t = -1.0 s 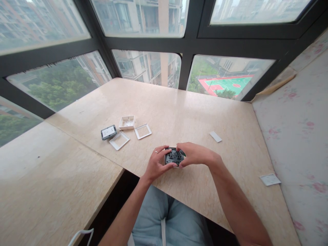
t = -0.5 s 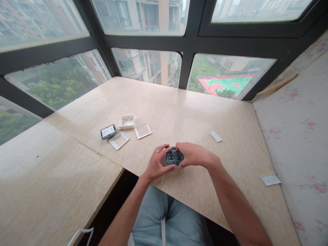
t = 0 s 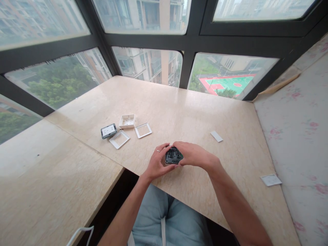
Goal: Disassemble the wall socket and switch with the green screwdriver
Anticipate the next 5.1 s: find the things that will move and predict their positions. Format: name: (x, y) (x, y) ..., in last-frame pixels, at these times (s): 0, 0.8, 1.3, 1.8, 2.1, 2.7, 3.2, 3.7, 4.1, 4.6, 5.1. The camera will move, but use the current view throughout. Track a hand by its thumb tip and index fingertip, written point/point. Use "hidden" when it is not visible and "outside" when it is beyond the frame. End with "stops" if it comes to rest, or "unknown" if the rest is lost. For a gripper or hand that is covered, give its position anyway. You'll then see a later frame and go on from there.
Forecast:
dark gray switch module: (174, 156) (173, 155) (173, 156) (172, 157) (172, 155) (157, 143) (157, 146) (152, 143) (142, 140) stops
green screwdriver: hidden hidden hidden hidden hidden (185, 146) (174, 146) (168, 141) (152, 130) stops
left hand: (176, 165)/(173, 146) (177, 166)/(172, 145) (177, 168)/(173, 146) (175, 169)/(169, 147) (174, 166)/(167, 145) (151, 142)/(156, 141) (152, 144)/(157, 143) (146, 140)/(151, 141) (136, 138)/(143, 139) (134, 139)/(144, 140) (133, 140)/(145, 140)
right hand: (180, 164)/(174, 151) (180, 164)/(176, 152) (180, 168)/(178, 150) (179, 169)/(176, 151) (179, 166)/(176, 149) (176, 148)/(172, 135) (165, 146)/(161, 142) (158, 141)/(156, 139) (146, 134)/(145, 135) (139, 134)/(140, 135) (141, 133)/(141, 134)

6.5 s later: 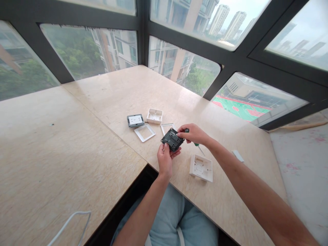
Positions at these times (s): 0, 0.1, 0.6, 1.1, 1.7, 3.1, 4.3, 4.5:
dark gray switch module: (172, 139) (172, 140) (173, 140) (173, 140) (173, 141) (183, 134) stops
white plastic mounting box: (201, 168) (201, 168) (201, 168) (201, 168) (201, 168) (201, 169) (162, 144) (162, 144)
green screwdriver: (194, 141) (195, 142) (195, 143) (195, 144) (195, 145) (206, 138) (220, 144) (239, 165)
left hand: (169, 140)/(170, 142) (169, 141)/(171, 142) (171, 144)/(171, 143) (171, 145)/(171, 143) (171, 145)/(171, 143) (203, 187)/(200, 157) (165, 154)/(163, 144) (191, 165)/(186, 152)
right hand: (178, 135)/(178, 136) (179, 135)/(178, 136) (179, 136)/(179, 137) (179, 136)/(179, 137) (179, 137)/(179, 138) (188, 135)/(187, 137) (209, 131)/(210, 136) (246, 139)/(250, 147)

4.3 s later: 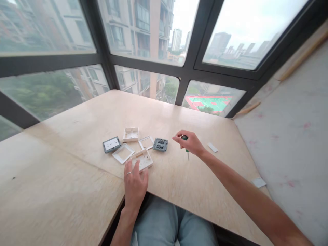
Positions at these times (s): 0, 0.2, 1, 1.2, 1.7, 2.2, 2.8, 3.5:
green screwdriver: (186, 145) (207, 157) (182, 163) (183, 164) (183, 168) (176, 167) (167, 161) (159, 157)
white switch rocker cover: (259, 182) (259, 182) hidden hidden hidden (164, 133) (154, 131) (154, 131)
white switch rocker cover: (212, 147) (212, 147) (212, 147) (212, 147) (200, 145) (162, 132) (146, 130) (146, 130)
left hand: (145, 169)/(141, 161) (167, 172)/(161, 161) (185, 171)/(180, 173) (184, 173)/(180, 174) (181, 177)/(182, 177) (175, 177)/(177, 177) (164, 169)/(165, 171) (156, 167)/(161, 164)
right hand: (175, 137)/(177, 140) (205, 134)/(210, 140) (242, 176)/(252, 173) (226, 164)/(233, 159) (199, 148)/(196, 143) (166, 134)/(164, 131) (179, 145)/(178, 144) (161, 157)/(161, 148)

